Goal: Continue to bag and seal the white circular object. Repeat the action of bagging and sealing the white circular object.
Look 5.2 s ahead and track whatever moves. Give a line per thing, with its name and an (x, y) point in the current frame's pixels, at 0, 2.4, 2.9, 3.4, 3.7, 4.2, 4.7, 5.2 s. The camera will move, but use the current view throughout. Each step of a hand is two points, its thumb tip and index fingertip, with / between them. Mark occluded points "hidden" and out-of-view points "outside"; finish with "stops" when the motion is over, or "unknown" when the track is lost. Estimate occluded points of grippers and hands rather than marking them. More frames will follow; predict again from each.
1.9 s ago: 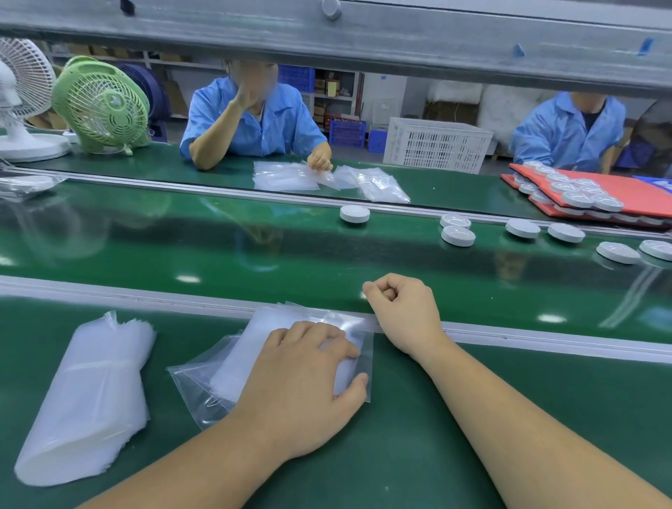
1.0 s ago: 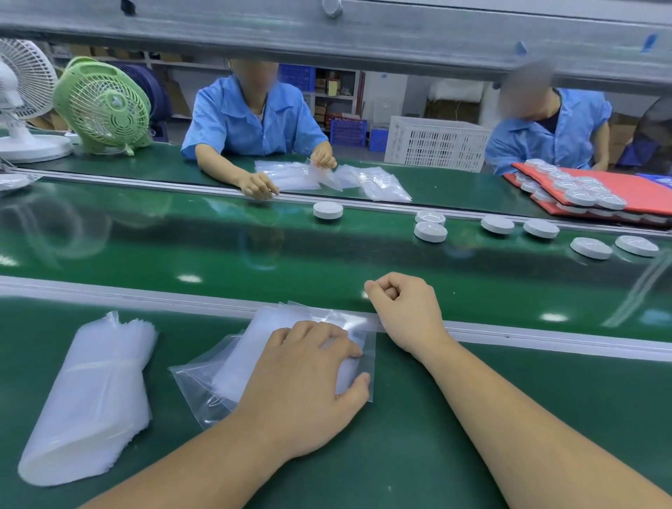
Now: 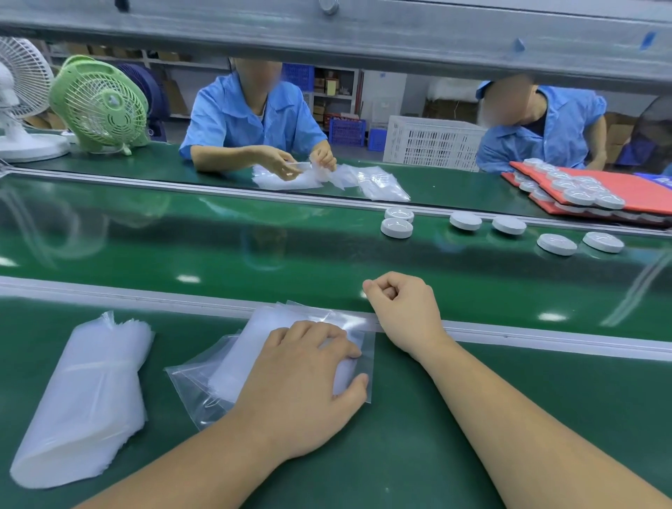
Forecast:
white round disc: (556, 245) (556, 245) (556, 245) (556, 245) (556, 245) (449, 235) (390, 229) (391, 340)

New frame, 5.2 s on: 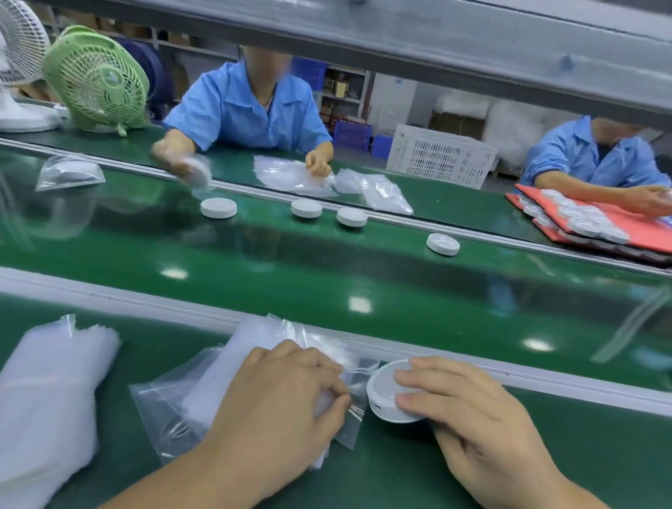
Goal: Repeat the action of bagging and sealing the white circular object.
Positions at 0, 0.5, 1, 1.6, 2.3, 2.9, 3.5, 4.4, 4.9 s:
white round disc: (397, 391) (393, 397) (378, 366) (406, 257) (393, 241) stops
white round disc: hidden (634, 350) (634, 350) (634, 350) (634, 350) (634, 350) (529, 337) (447, 385) (393, 409)
clear plastic bag: (331, 383) (338, 377) (381, 373) (400, 258) (387, 242) stops
clear plastic bag: hidden hidden hidden hidden hidden hidden (335, 412) (362, 423) (373, 407)
left hand: (356, 391)/(354, 388) (345, 371)/(344, 376) (401, 386)/(385, 333) (360, 364)/(367, 339) (341, 392)/(339, 382) (341, 385)/(347, 373) (344, 373)/(342, 381) (371, 429)/(371, 424) (403, 410)/(398, 387)
right hand: (432, 390)/(399, 392) (428, 392)/(402, 390) (392, 421)/(397, 366) (428, 250)/(417, 250) (358, 335)/(352, 328) (358, 330)/(352, 328) (521, 346)/(513, 323) (442, 378)/(434, 349) (403, 405)/(400, 403)

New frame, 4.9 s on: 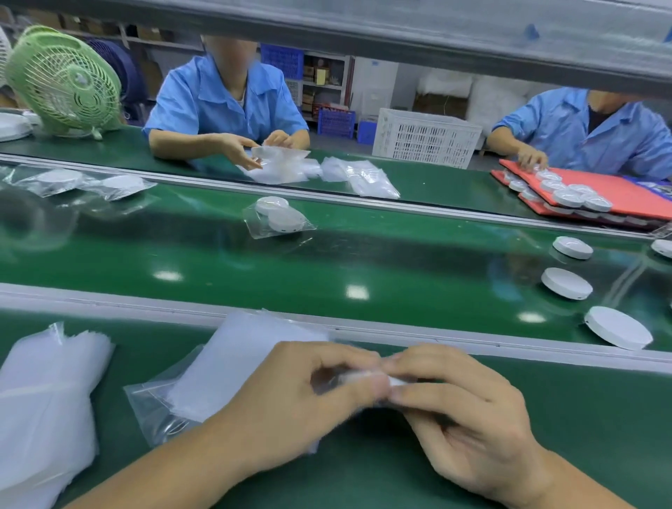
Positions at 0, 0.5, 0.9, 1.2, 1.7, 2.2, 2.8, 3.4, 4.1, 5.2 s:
white round disc: (368, 380) (336, 341) (366, 206) (354, 215) stops
white round disc: (567, 283) (567, 283) (567, 283) (567, 283) (416, 324) (395, 387) (407, 389) (387, 373) (367, 211) (367, 211)
white round disc: (617, 327) (617, 327) (617, 327) (617, 327) (617, 327) (617, 327) (617, 327) (617, 327) (617, 327) (415, 384)
clear plastic bag: (355, 383) (343, 341) (360, 204) (356, 219) stops
clear plastic bag: hidden hidden hidden (328, 372) (330, 373) (352, 373) (354, 383) (382, 373) (349, 222) (349, 222)
clear plastic bag: hidden hidden hidden hidden hidden hidden hidden hidden (333, 375) (349, 382)
left hand: (393, 386)/(388, 366) (368, 334)/(358, 305) (351, 370)/(340, 345) (355, 375)/(360, 363) (339, 363)/(338, 371) (364, 363)/(371, 356) (362, 373)/(365, 372) (394, 378)/(387, 341) (319, 331)/(284, 376) (355, 382)/(360, 383)
right hand: (395, 382)/(391, 380) (373, 335)/(378, 326) (388, 228)/(383, 228) (446, 265)/(462, 253) (429, 332)/(409, 322) (405, 388)/(408, 368) (418, 397)/(410, 389) (392, 424)/(385, 366) (374, 249)/(374, 248) (415, 392)/(424, 382)

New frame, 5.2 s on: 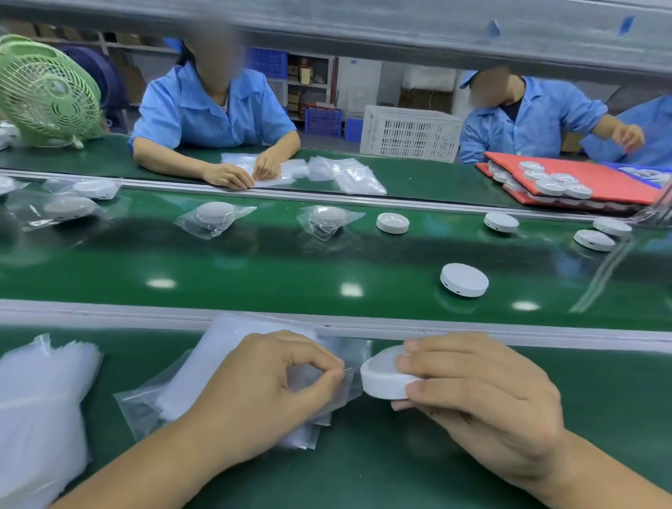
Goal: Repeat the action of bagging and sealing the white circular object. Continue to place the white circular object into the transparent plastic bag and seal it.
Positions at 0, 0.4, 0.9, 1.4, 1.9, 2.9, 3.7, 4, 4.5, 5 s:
white round disc: (393, 374) (376, 372) (357, 302) (336, 216) stops
white round disc: (464, 279) (464, 279) (418, 278) (401, 277) (361, 374) (324, 385) (300, 201) stops
white round disc: hidden hidden (624, 279) (624, 279) (624, 279) (624, 279) (624, 279) (624, 279) (502, 286) (429, 291)
clear plastic bag: (334, 376) (342, 381) (362, 304) (336, 217) stops
clear plastic bag: hidden hidden hidden (299, 349) (318, 360) (328, 359) (295, 202) stops
clear plastic bag: hidden hidden hidden hidden hidden hidden hidden (314, 376) (323, 376) (306, 339)
left hand: (341, 376)/(347, 377) (378, 408)/(375, 355) (334, 341)/(335, 316) (345, 390)/(342, 394) (334, 349)/(341, 353) (330, 334)/(330, 321) (332, 378)/(329, 378) (336, 370)/(338, 366) (340, 388)/(344, 378) (319, 345)/(327, 351)
right hand: (399, 382)/(406, 372) (381, 384)/(394, 372) (371, 256)/(391, 284) (384, 288)/(394, 264) (387, 368)/(369, 347) (337, 357)/(353, 368) (330, 273)/(325, 278) (380, 331)/(414, 345) (472, 276)/(487, 276) (443, 306)/(423, 287)

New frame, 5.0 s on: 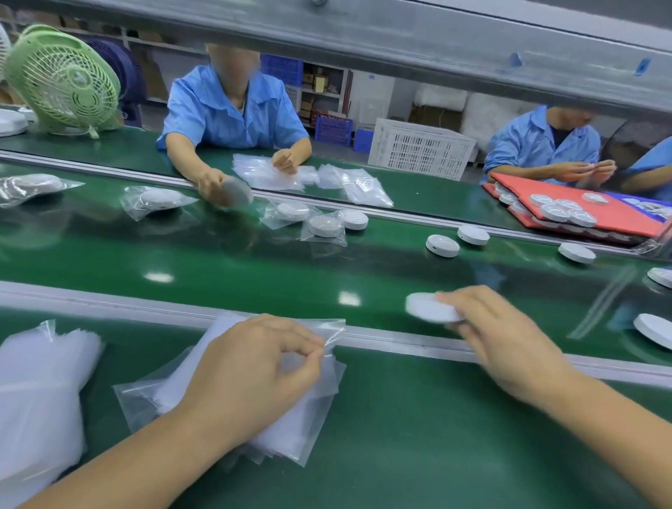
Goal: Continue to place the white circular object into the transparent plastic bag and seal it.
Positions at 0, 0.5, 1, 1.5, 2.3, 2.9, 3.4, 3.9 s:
white round disc: (434, 307) (361, 348) (352, 358) (308, 276) (93, 211) stops
white round disc: (655, 331) (655, 331) (655, 331) (655, 331) (655, 331) (655, 331) (514, 301) (339, 388)
clear plastic bag: (310, 346) (307, 356) (327, 362) (321, 282) (92, 215) stops
left hand: (321, 353)/(328, 360) (317, 343)/(330, 333) (354, 378)/(354, 337) (324, 266)/(318, 241) (337, 382)/(331, 384) (334, 381)/(337, 380) (327, 382)/(330, 386) (336, 349)/(347, 354)
right hand: (445, 323)/(426, 303) (411, 349)/(370, 334) (386, 356)/(368, 343) (330, 254)/(333, 256) (334, 338)/(329, 334) (402, 332)/(397, 314) (514, 292)/(515, 291) (352, 386)/(360, 369)

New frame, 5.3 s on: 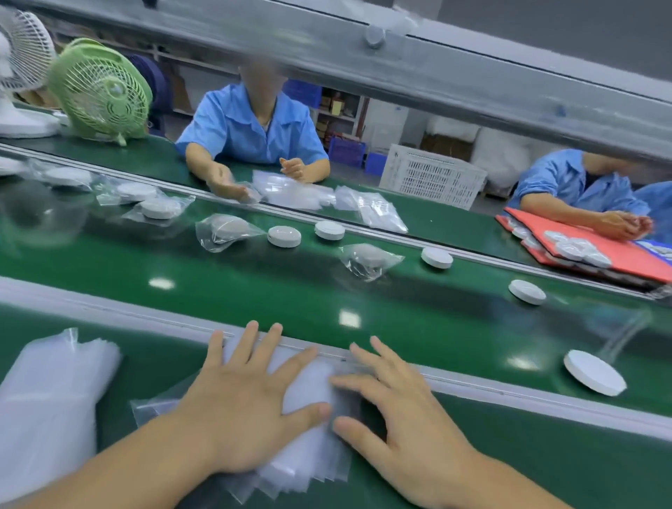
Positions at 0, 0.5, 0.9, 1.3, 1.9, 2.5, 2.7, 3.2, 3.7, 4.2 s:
white round disc: (594, 373) (594, 373) (594, 373) (594, 373) (521, 348) (403, 423) (412, 411) (367, 384) (370, 227) (348, 246)
clear plastic bag: hidden hidden hidden hidden (330, 409) (333, 419) (338, 415) (357, 380) (369, 230) (349, 250)
left hand: (332, 410)/(322, 341) (329, 408)/(312, 337) (333, 480)/(331, 358) (334, 473)/(309, 345) (340, 417)/(335, 411) (344, 390)/(339, 394) (348, 388)/(343, 394) (356, 394)/(373, 344) (350, 422)/(351, 391) (348, 418)/(358, 391)
right hand: (340, 414)/(329, 372) (338, 428)/(332, 390) (336, 436)/(328, 402) (337, 438)/(324, 400) (511, 356)/(513, 343) (422, 422)/(398, 414) (434, 406)/(408, 406) (359, 442)/(358, 386) (378, 234)/(374, 234) (369, 277)/(364, 273)

